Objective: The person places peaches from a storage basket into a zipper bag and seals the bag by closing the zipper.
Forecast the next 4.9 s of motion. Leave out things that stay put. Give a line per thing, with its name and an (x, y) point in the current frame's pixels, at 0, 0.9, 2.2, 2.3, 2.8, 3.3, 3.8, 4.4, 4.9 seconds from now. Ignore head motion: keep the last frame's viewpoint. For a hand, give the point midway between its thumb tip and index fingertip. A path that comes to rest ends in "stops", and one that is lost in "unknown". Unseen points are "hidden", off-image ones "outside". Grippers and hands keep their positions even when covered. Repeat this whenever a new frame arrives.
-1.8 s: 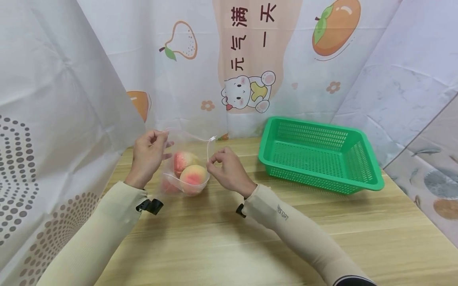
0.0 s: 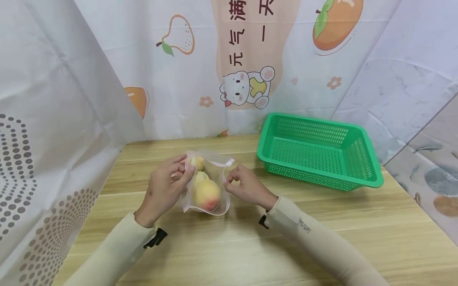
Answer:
clear zipper bag of peaches: (202, 183) (199, 186) (198, 187) (197, 187) (191, 185) stops
left hand: (186, 176) (196, 192) (208, 185) (214, 185) (224, 177) (226, 175) (226, 173) (223, 175) (222, 174)
right hand: (224, 188) (229, 195) (234, 174) (233, 174) (233, 175) (234, 175) (234, 173) (233, 172) (231, 169)

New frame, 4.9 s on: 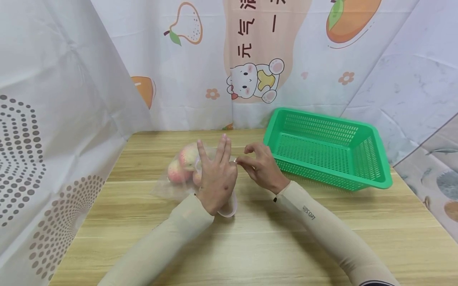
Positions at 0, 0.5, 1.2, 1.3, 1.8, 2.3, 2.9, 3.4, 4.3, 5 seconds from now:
left hand: (226, 168) (224, 169) (223, 172) (223, 172) (224, 174) (223, 174) (223, 178) (223, 184) stops
right hand: (235, 164) (237, 161) (236, 160) (236, 160) (235, 160) (236, 158) (236, 157) (238, 156) stops

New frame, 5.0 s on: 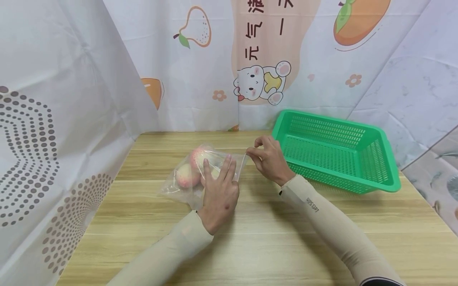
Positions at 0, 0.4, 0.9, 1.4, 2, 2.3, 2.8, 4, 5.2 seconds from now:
left hand: (229, 187) (228, 189) (226, 191) (225, 192) (222, 200) (222, 201) (221, 205) (222, 207) (223, 210)
right hand: (245, 154) (245, 153) (245, 151) (245, 151) (244, 150) (244, 150) (246, 149) (247, 146) (248, 144)

